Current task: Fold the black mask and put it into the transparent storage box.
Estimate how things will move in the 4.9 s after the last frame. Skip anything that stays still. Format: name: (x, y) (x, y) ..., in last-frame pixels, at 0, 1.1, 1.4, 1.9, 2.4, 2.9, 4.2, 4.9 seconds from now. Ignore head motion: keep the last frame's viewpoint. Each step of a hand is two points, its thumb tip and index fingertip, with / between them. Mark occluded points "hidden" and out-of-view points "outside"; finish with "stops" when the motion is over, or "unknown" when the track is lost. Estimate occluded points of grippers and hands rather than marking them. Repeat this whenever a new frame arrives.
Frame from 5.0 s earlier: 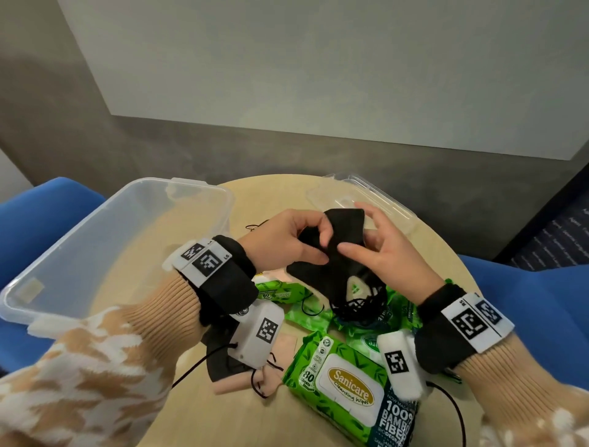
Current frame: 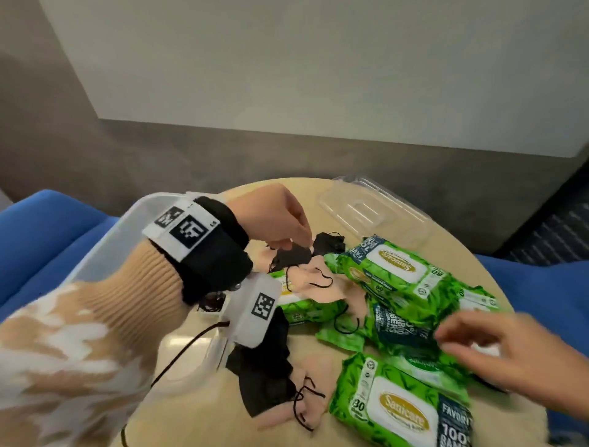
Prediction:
green Sanicare wipes pack: (398, 274) (483, 288) (526, 296) stops
green Sanicare wipes pack: (304, 305) (353, 319) (390, 290) (402, 286) (455, 278) (457, 279) (570, 302) (570, 302)
bunch of beige masks: (316, 280) (335, 285) (353, 248) (338, 234) (338, 293) (340, 291) (361, 296) (364, 276)
left hand: (311, 237)/(306, 238) (335, 328)/(312, 273) (360, 287)/(340, 249) (325, 241)/(323, 240) (331, 280)/(324, 279) (346, 297)/(335, 289) (336, 268)/(344, 252) (329, 271)/(338, 260)
right hand: (419, 364)/(422, 349) (449, 299)/(515, 288) (370, 270)/(371, 267) (397, 266)/(409, 253) (450, 254)/(463, 237) (433, 260)/(434, 233) (411, 290)/(410, 288) (394, 272)/(398, 274)

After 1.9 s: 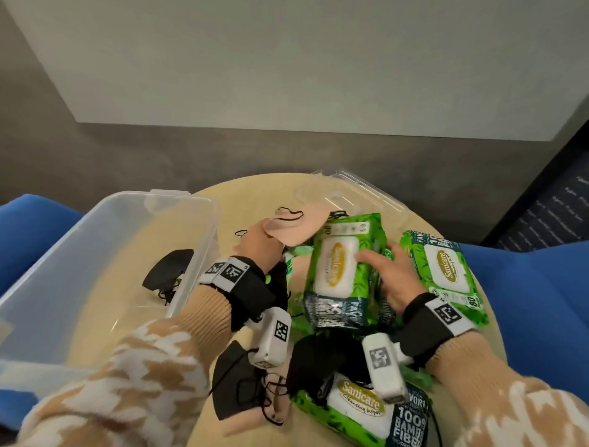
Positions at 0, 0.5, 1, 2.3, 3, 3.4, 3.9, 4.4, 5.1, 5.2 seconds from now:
green Sanicare wipes pack: (342, 270) (404, 262) (400, 262) (446, 271) stops
bunch of beige masks: (297, 224) (300, 283) (310, 282) (313, 283) (315, 264) (348, 274) (359, 259) (357, 253) (357, 249) (357, 247)
left hand: (283, 232)/(284, 231) (294, 270)/(285, 269) (314, 287)/(305, 280) (292, 257)/(299, 241) (283, 260)/(294, 249) (328, 256)/(323, 228) (321, 246)/(319, 242) (342, 246)/(350, 233) (361, 281)/(347, 242) (354, 275)/(346, 238)
right hand: (353, 254)/(367, 240) (409, 240)/(425, 223) (392, 246)/(395, 220) (362, 276)/(353, 272) (340, 258)/(343, 259) (324, 260)/(330, 241) (358, 242)/(349, 231) (349, 237)/(338, 236) (359, 231)/(344, 240) (362, 225)/(343, 237)

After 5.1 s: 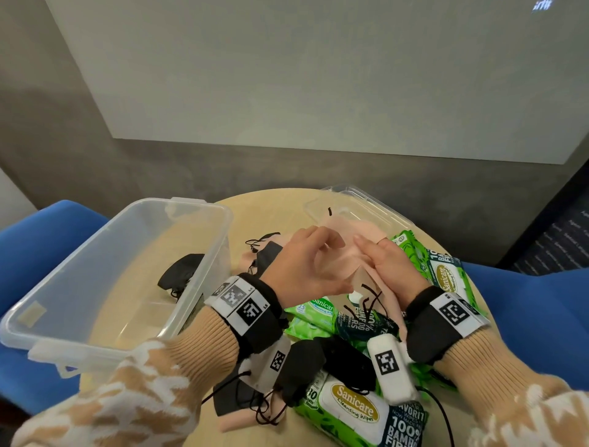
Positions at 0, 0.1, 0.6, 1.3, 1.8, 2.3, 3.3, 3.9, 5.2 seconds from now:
bunch of beige masks: (352, 254) (353, 253) (364, 239) (350, 239) (356, 231) (344, 250) (356, 266) (324, 236) (336, 257)
left hand: (354, 284)/(343, 247) (348, 279)/(343, 244) (277, 221)/(294, 207) (325, 229)/(317, 233) (291, 257)/(302, 209) (328, 238)/(318, 234) (316, 231)/(322, 230) (312, 222)/(313, 219) (343, 231)/(334, 212)
right hand: (356, 239)/(342, 247) (359, 233)/(341, 244) (368, 237)/(378, 193) (366, 230)/(385, 205) (378, 223)/(395, 200) (367, 225)/(381, 197) (356, 237)/(362, 213) (342, 274)/(341, 209) (356, 244)/(336, 220)

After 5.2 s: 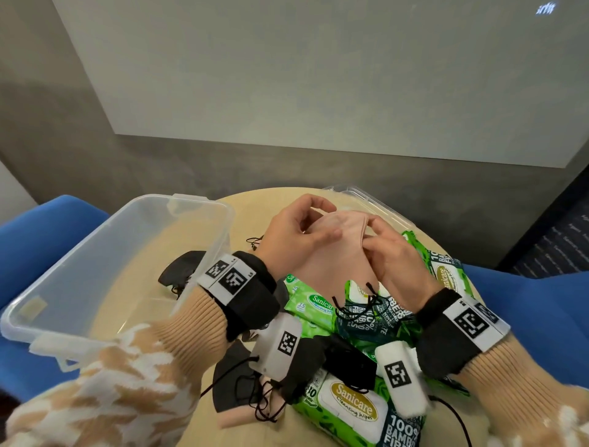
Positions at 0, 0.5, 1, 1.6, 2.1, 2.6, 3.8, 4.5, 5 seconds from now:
bunch of beige masks: (338, 255) (353, 266) (362, 274) (364, 258) (356, 277) (355, 278) (375, 270) (372, 259) (379, 274)
bunch of black masks: (329, 363) (329, 363) (322, 368) (320, 282) (318, 238) (333, 241) (329, 233) (334, 246) (323, 250)
left hand: (345, 230)/(336, 210) (323, 275)/(322, 265) (308, 361)/(328, 348) (312, 262)/(313, 261) (269, 216)/(281, 207) (316, 232)/(312, 224) (325, 227)/(339, 226) (353, 211)/(348, 228) (331, 231)/(340, 220)
right hand: (358, 242)/(338, 219) (375, 259)/(347, 224) (391, 276)/(356, 260) (362, 247)/(351, 234) (363, 253)/(363, 218) (365, 246)/(361, 213) (360, 232)/(353, 231) (341, 227)/(376, 182) (347, 234)/(357, 194)

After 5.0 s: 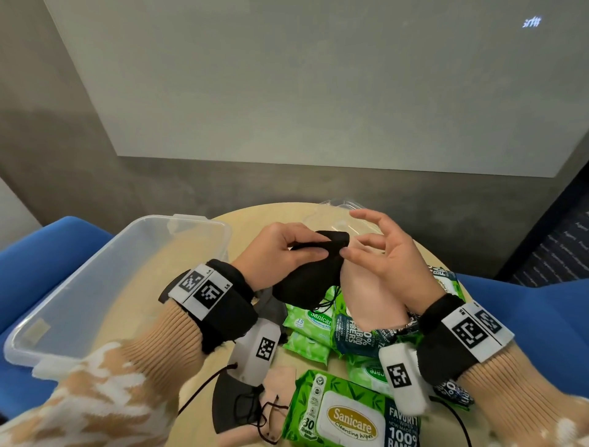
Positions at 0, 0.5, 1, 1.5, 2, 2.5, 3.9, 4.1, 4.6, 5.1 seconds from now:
bunch of beige masks: (371, 290) (373, 289) (370, 293) (330, 281) (325, 273) (327, 271) (327, 301) (330, 298) (355, 279) (373, 235)
bunch of black masks: (313, 271) (314, 269) (303, 266) (321, 233) (364, 277) hidden hidden hidden hidden hidden
black and beige mask pair: (247, 404) (247, 404) (247, 404) (247, 404) (247, 404) (247, 404) (273, 406) (274, 403) (280, 332) (347, 236)
left hand: (324, 250)/(332, 239) (331, 251)/(335, 245) (307, 239)/(306, 238) (332, 250)/(329, 246) (328, 239)/(324, 240) (330, 240)/(320, 225) (280, 419)/(274, 361) (274, 407)/(280, 380) (292, 313)/(292, 308) (344, 259)/(343, 222)
right hand: (339, 252)/(347, 214) (344, 253)/(346, 213) (342, 263)/(349, 229) (344, 233)/(351, 209) (343, 249)/(355, 200) (343, 240)/(361, 208) (347, 293)/(326, 280) (352, 291)/(329, 277) (372, 269)/(360, 254) (338, 247)/(340, 243)

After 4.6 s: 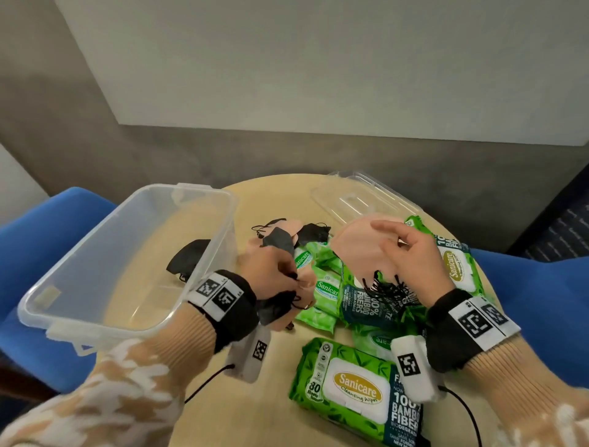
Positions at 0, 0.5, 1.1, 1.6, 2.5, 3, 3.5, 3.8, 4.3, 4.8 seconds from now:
bunch of beige masks: (364, 249) (387, 201) (381, 205) (349, 255) (347, 273) (381, 294) (373, 258) (365, 249) (355, 238) (349, 246)
black and beige mask pair: (287, 300) (361, 196) (344, 204) (343, 194) (348, 178) (318, 153) (298, 197) (327, 200) (330, 193) (334, 189)
left hand: (299, 282)/(299, 277) (355, 227)/(355, 187) (315, 190)/(313, 181) (306, 181)/(342, 178) (350, 185)/(350, 184) (301, 138)/(302, 138) (291, 176)/(297, 154) (343, 213)/(344, 208) (338, 208)/(336, 208) (341, 209)/(336, 215)
right hand: (382, 239)/(371, 223) (349, 214)/(351, 210) (368, 203)/(402, 150) (372, 203)/(373, 161) (349, 214)/(364, 160) (346, 233)/(349, 187) (370, 199)/(393, 170) (373, 190)/(406, 161) (383, 193)/(398, 165) (376, 202)/(389, 157)

